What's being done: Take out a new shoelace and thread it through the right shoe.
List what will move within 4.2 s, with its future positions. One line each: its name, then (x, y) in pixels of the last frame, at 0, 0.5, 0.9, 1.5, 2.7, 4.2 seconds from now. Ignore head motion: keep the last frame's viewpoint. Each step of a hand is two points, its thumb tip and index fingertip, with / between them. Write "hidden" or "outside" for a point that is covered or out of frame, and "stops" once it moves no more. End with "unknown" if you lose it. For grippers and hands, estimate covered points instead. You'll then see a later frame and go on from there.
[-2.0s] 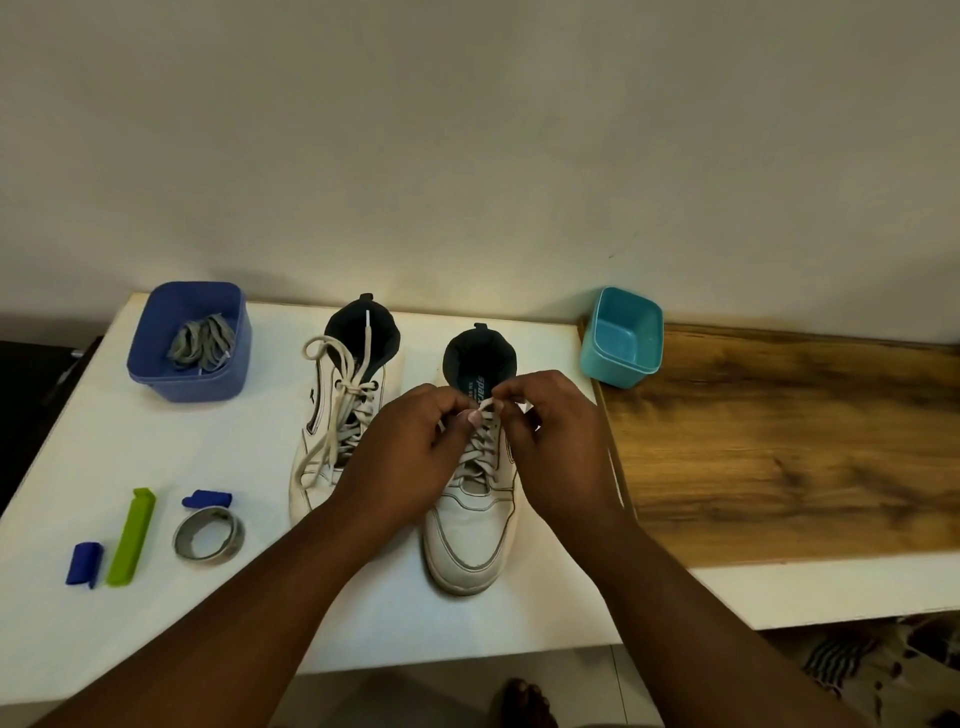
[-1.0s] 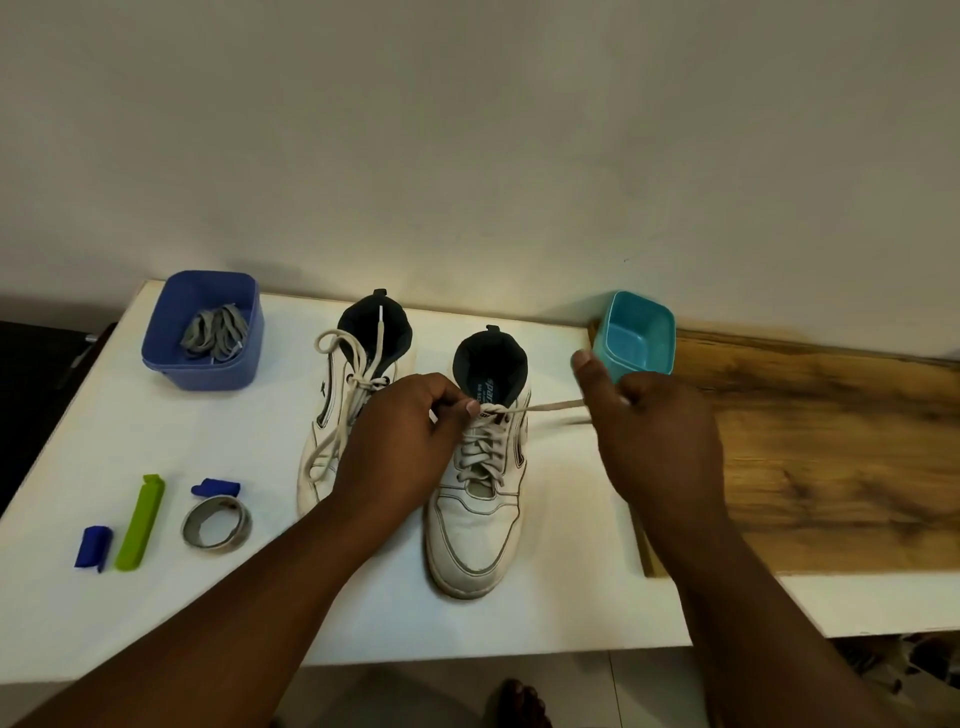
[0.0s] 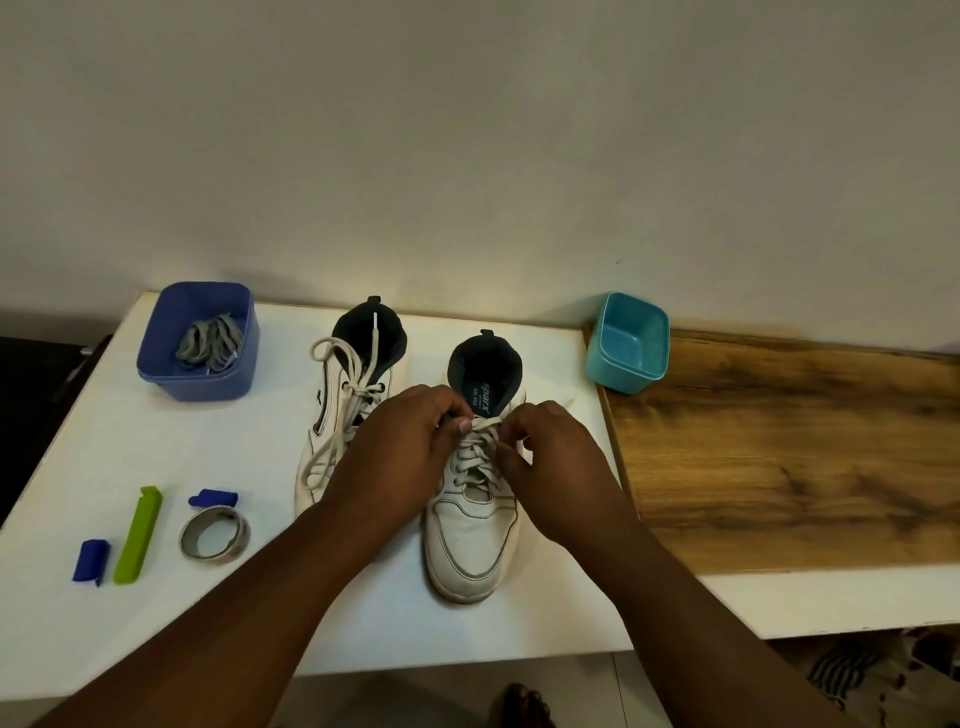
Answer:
white shoelace: (483, 431) (484, 429) (486, 422) (485, 424) (495, 420) (486, 407)
left hand: (464, 416)/(470, 417) (451, 412)/(453, 417) (423, 387)/(435, 417) (456, 396)/(470, 379) (484, 421)/(489, 397) (476, 414)/(480, 394)
right hand: (494, 442)/(501, 445) (543, 431)/(541, 437) (570, 386)/(557, 410) (523, 409)/(524, 383) (511, 417)/(507, 429) (500, 416)/(495, 418)

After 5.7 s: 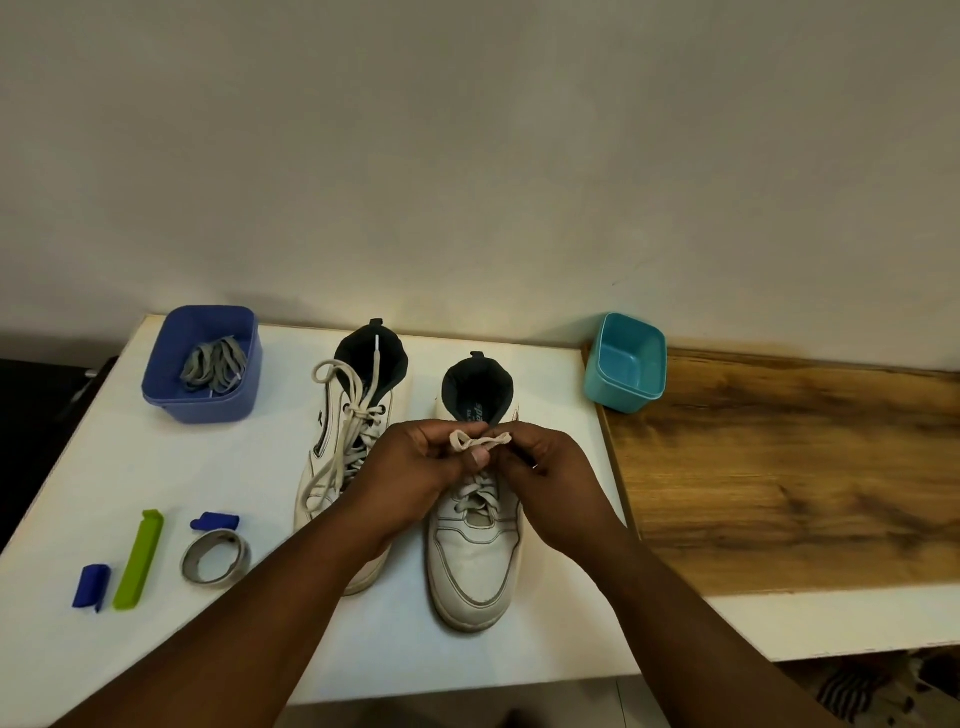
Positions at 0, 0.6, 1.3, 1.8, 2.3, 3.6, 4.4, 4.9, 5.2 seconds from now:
white shoelace: (482, 443) (480, 448) (479, 447) (482, 455) (483, 456) (466, 464) (470, 470) stops
left hand: (482, 458)/(485, 424) (480, 435)/(491, 426) (473, 425)/(476, 451) (430, 414)/(424, 444) (439, 413)/(431, 443) (444, 417)/(439, 437) (474, 439)/(451, 449) stops
right hand: (499, 449)/(472, 437) (492, 447)/(484, 450) (485, 449)/(487, 442) (532, 457)/(539, 458) (540, 454)/(525, 464) (519, 428)/(515, 454) (503, 510)/(521, 533) (508, 496)/(523, 522) (486, 501)/(511, 524)

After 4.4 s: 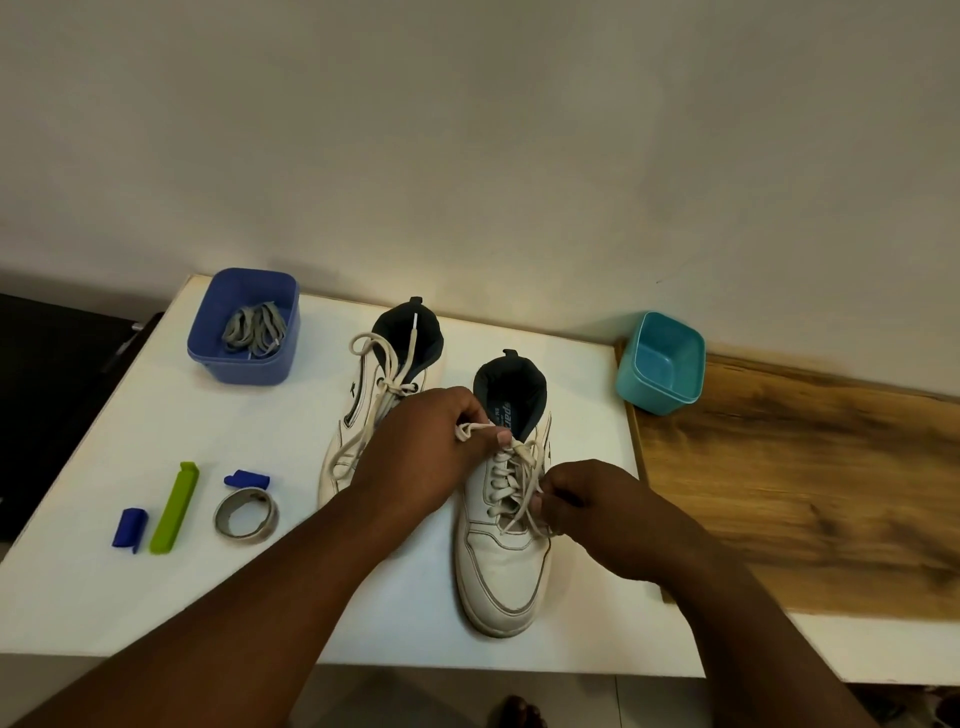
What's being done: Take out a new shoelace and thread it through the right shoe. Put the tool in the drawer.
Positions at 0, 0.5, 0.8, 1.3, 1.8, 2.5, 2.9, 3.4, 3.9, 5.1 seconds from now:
white sneaker: (504, 506) (504, 506) (504, 506) (504, 506) (504, 506) (504, 506) (504, 506) (502, 496) (502, 461) (496, 451)
white sneaker: (367, 417) (367, 417) (367, 417) (367, 417) (367, 417) (367, 417) (367, 417) (404, 420) (411, 433) (394, 432)
white shoelace: (514, 452) (517, 453) (517, 452) (516, 455) (518, 453) (517, 452) (514, 452) (508, 430) stops
left hand: (507, 424)/(484, 432) (507, 428)/(484, 437) (507, 426)/(489, 435) (494, 420)/(481, 434) (497, 407)/(461, 345) (487, 421)/(494, 387) (475, 430)/(492, 406) (444, 439)/(382, 348) (447, 453)/(396, 355) unknown
right hand: (529, 498)/(546, 522) (536, 484)/(549, 512) (515, 487)/(537, 512) (548, 490)/(559, 522) (532, 464)/(555, 478) (558, 424)/(544, 395) (538, 450)/(526, 405) (456, 518)/(542, 406) (464, 466)/(547, 392) unknown

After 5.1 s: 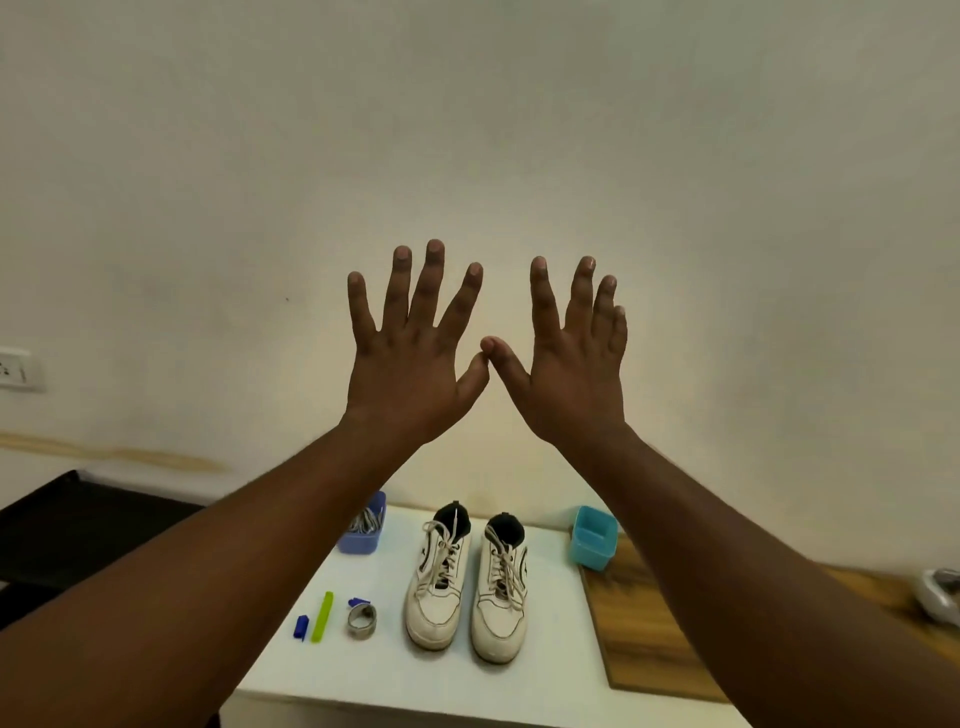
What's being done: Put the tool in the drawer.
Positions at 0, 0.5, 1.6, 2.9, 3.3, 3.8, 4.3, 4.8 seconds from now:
white drawer: hidden hidden hidden hidden (334, 700) outside outside outside
left hand: (487, 349)/(464, 262) (383, 340)/(343, 254) unknown
right hand: (491, 337)/(547, 263) (394, 327)/(450, 246) unknown

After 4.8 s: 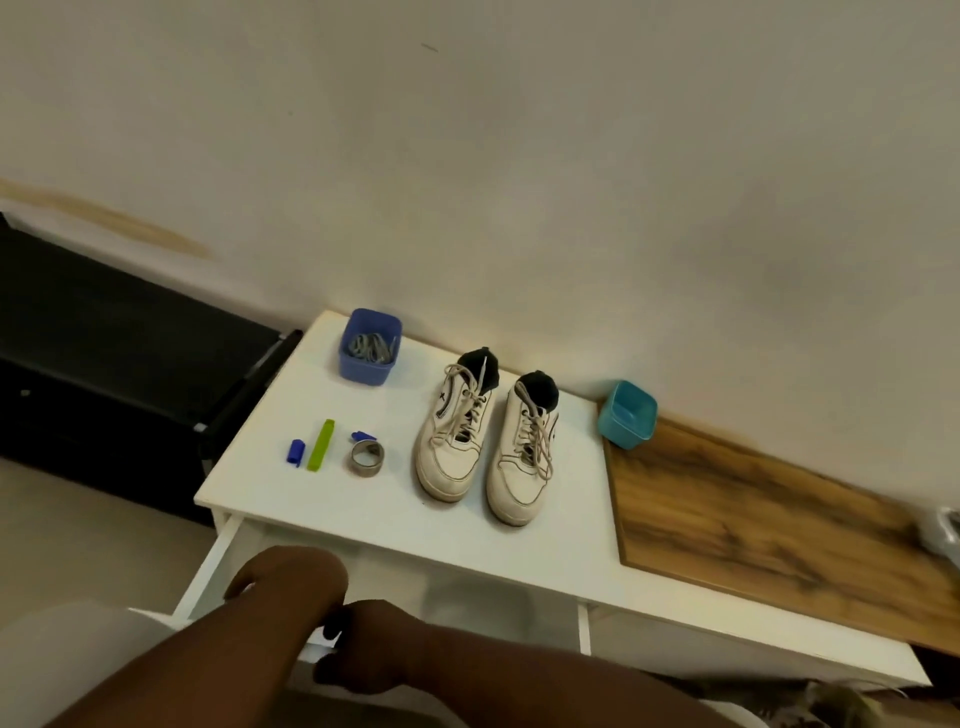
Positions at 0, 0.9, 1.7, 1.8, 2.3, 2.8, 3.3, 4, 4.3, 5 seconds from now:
long green clip: (321, 444) (327, 430) (358, 594) (352, 590) (336, 637) (336, 637) (336, 637) (336, 637) (336, 637) hidden
grey tape roll: (366, 458) (362, 455) (390, 624) (391, 624) (387, 614) (383, 605) stops
small blue clip: (295, 452) (295, 452) (295, 452) (295, 452) (295, 452) (306, 510) (321, 588) (351, 588) (364, 588) hidden
white drawer: (390, 603) (393, 609) (393, 609) (393, 609) (393, 609) (393, 609) (393, 609) (393, 609) (393, 609) (399, 621)
left hand: (296, 622)/(283, 613) (329, 447)/(312, 436) (352, 587)/(326, 590) (353, 583)/(326, 586) (349, 583)/(340, 581) (316, 441)/(294, 428) (326, 580)/(318, 576) (356, 616)/(338, 590) (295, 613)/(285, 588) (363, 663)/(399, 529)
right hand: (316, 669)/(332, 635) (371, 471)/(363, 455) (386, 618)/(409, 644) (391, 621)/(409, 642) (369, 578)/(364, 576) (374, 467)/(355, 435) (385, 599)/(379, 600) (413, 625)/(412, 598) (415, 632)/(427, 600) (427, 701)/(432, 608)

